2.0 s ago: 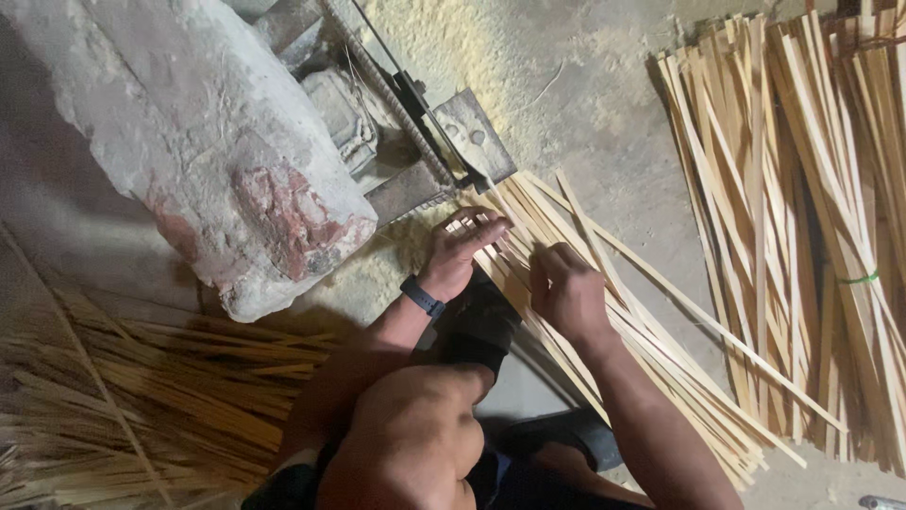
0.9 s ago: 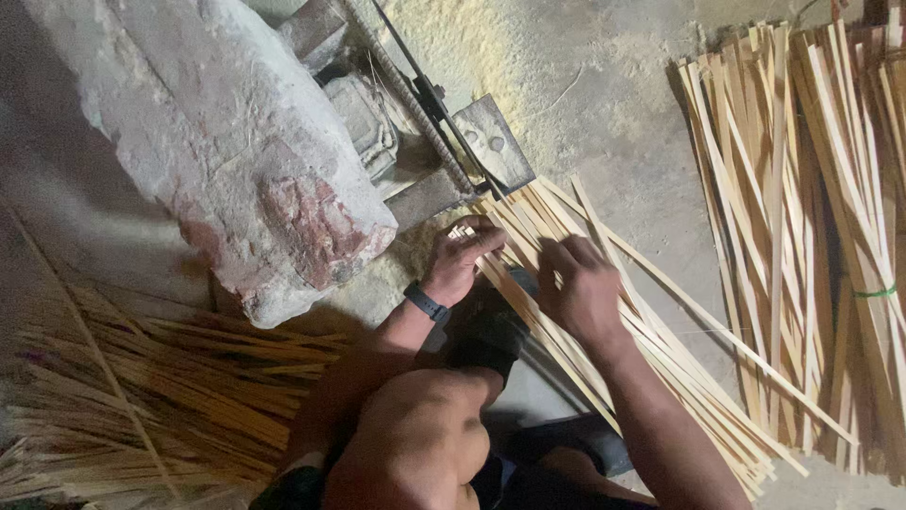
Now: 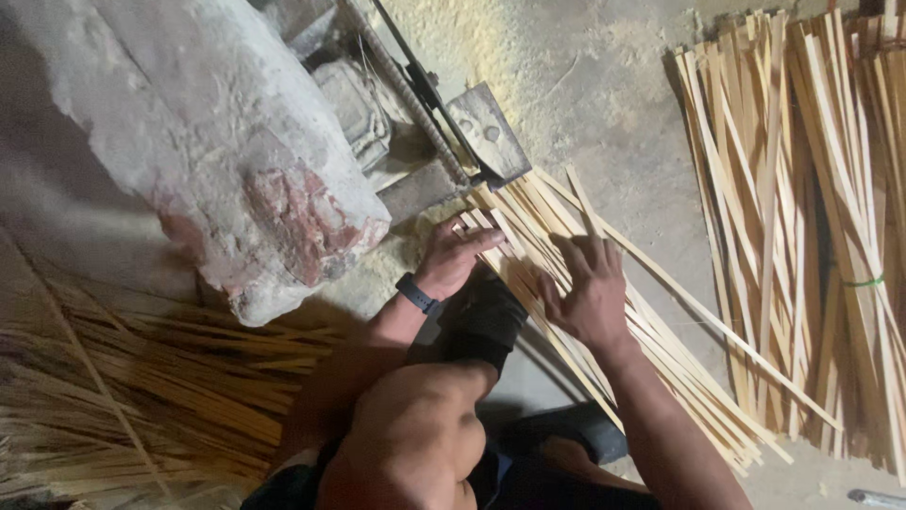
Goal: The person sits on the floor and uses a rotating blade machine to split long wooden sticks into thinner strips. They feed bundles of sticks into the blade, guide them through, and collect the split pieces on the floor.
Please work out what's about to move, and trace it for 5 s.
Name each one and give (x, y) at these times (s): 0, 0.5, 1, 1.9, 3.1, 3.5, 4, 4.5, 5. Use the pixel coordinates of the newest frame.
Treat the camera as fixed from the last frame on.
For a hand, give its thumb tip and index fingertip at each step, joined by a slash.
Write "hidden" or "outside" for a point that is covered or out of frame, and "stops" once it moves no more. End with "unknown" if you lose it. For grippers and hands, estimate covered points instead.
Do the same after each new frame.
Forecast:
small handful of wooden sticks: (538, 309) (533, 308) (538, 317) (540, 316) (538, 315) (532, 306) (523, 293) hidden hidden
right hand: (542, 270)/(552, 246) (498, 219)/(501, 213) (533, 261)/(535, 252) (543, 250)/(542, 241) (536, 233)/(536, 243) (511, 222)/(510, 223) (535, 270)/(533, 260) (519, 227)/(517, 221) (521, 237)/(521, 229)

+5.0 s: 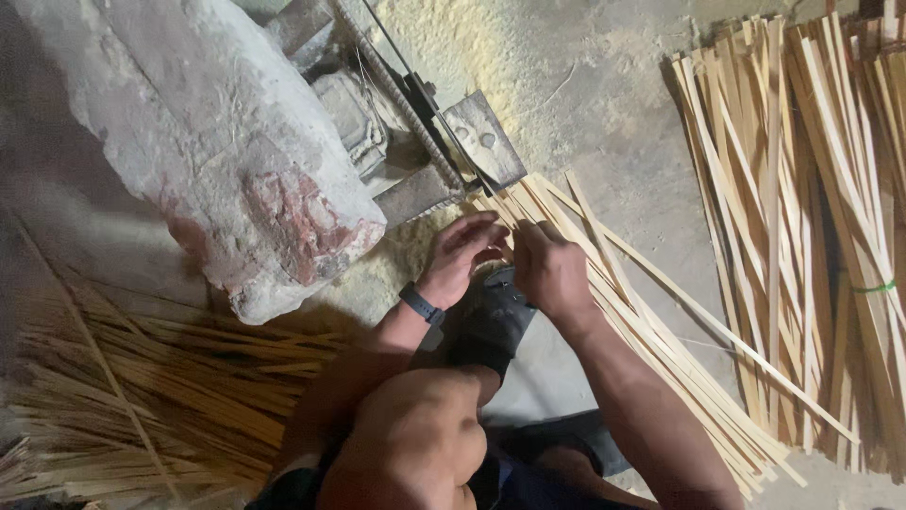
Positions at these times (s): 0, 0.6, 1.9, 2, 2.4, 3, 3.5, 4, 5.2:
bundle of pale wooden strips: (631, 329) (637, 336) (633, 377) (636, 383) (676, 410) outside outside hidden hidden
thick bundle of flat wooden sticks: (742, 238) (742, 238) (742, 238) (742, 238) (742, 238) (742, 238) (742, 238) (753, 262) (721, 282)
left hand: (489, 231)/(497, 217) (495, 238)/(502, 229) (576, 339)/(624, 322) (578, 341)/(634, 327) (619, 346)/(658, 342) (736, 419)/(820, 406) (671, 325)/(705, 301) (729, 239)/(686, 235) (782, 279)/(756, 258)
right hand: (517, 237)/(518, 229) (561, 276)/(573, 251) (592, 326)/(593, 325) (592, 327)/(590, 328) (624, 369)/(637, 354) outside outside (733, 280)/(825, 251) (726, 323)/(765, 313)

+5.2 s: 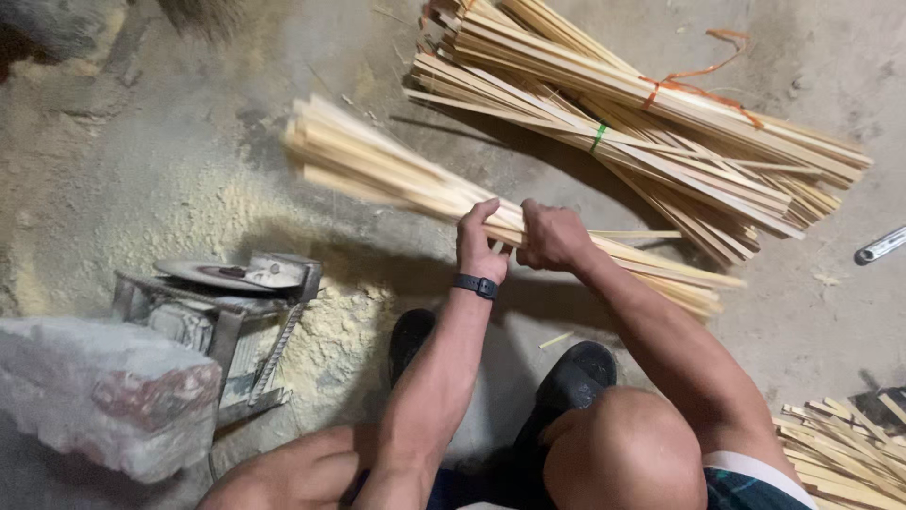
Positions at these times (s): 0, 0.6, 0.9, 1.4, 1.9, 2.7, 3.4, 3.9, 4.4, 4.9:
thick bundle of flat wooden sticks: (507, 224) (606, 224) (618, 297) (552, 333) (508, 341) (390, 162) (301, 60) (455, 339) (448, 342) (455, 342)
single thin wooden strip: hidden hidden hidden hidden hidden hidden hidden hidden (423, 300) (395, 309)
left hand: (490, 200)/(487, 198) (531, 350)/(516, 263) (498, 351)/(506, 325) (490, 341)/(495, 328) (375, 367)/(359, 340) (331, 32)/outside (235, 151)/(194, 88) (339, 312)/(349, 298) (335, 313)/(342, 295) (355, 322)/(363, 313)
right hand: (521, 247)/(533, 220) (594, 255)/(579, 224) (563, 343)/(572, 315) (510, 383)/(515, 342) (464, 407)/(462, 379) (255, 259)/(235, 188) (255, 270)/(253, 213) (423, 379)/(428, 336) (374, 302)/(374, 297) (310, 294)/(313, 295)

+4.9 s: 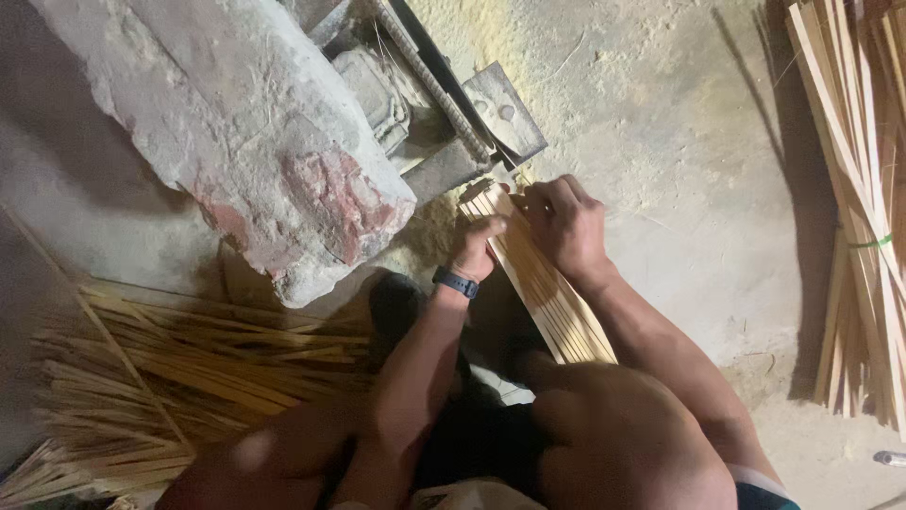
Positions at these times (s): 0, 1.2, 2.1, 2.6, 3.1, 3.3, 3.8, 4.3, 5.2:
single thin wooden strip: (623, 290) (669, 290) stops
single thin wooden strip: hidden (586, 263) (603, 276) (614, 267) (631, 272) (659, 304) hidden hidden hidden
right hand: (531, 191)/(536, 195) (549, 209)/(552, 205) (563, 238)/(557, 230) (565, 223)/(561, 220) (568, 220)/(563, 214) (577, 259)/(574, 240) (522, 195)/(529, 190) (554, 250)/(549, 245) (550, 203)/(550, 195)

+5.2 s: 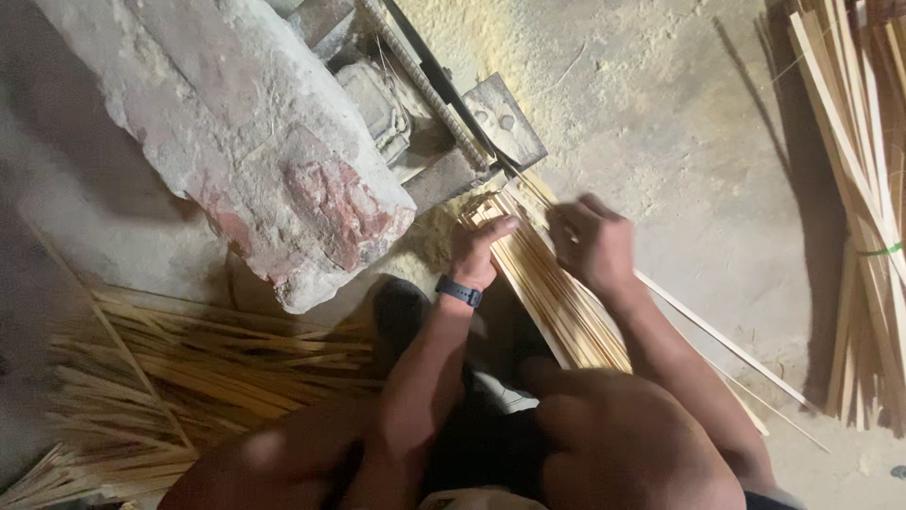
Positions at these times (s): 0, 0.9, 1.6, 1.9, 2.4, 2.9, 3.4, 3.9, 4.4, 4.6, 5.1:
right hand: (551, 213)/(550, 206) (559, 226)/(555, 222) (564, 232)/(560, 226) (554, 256)/(551, 247) (532, 198)/(530, 198) (559, 255)/(557, 241) (558, 244)/(556, 232) (523, 197)/(526, 193) (553, 235)/(549, 224) (534, 204)/(531, 197) (560, 256)/(561, 242)

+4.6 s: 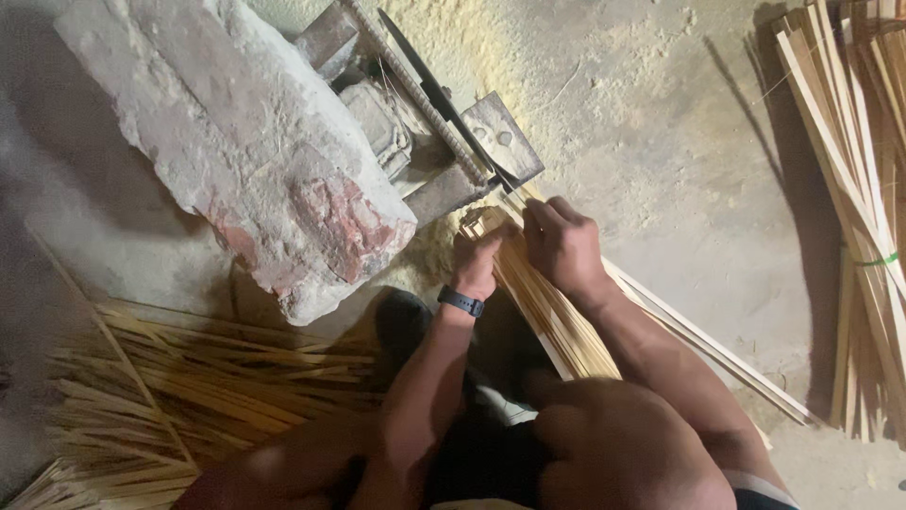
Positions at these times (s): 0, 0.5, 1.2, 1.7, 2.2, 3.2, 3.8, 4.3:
right hand: (531, 217)/(529, 211) (558, 268)/(559, 254) (530, 223)/(532, 215) (551, 270)/(550, 260) (571, 256)/(565, 253) (573, 270)/(580, 278) (650, 312)/(658, 313) (550, 262)/(564, 226)

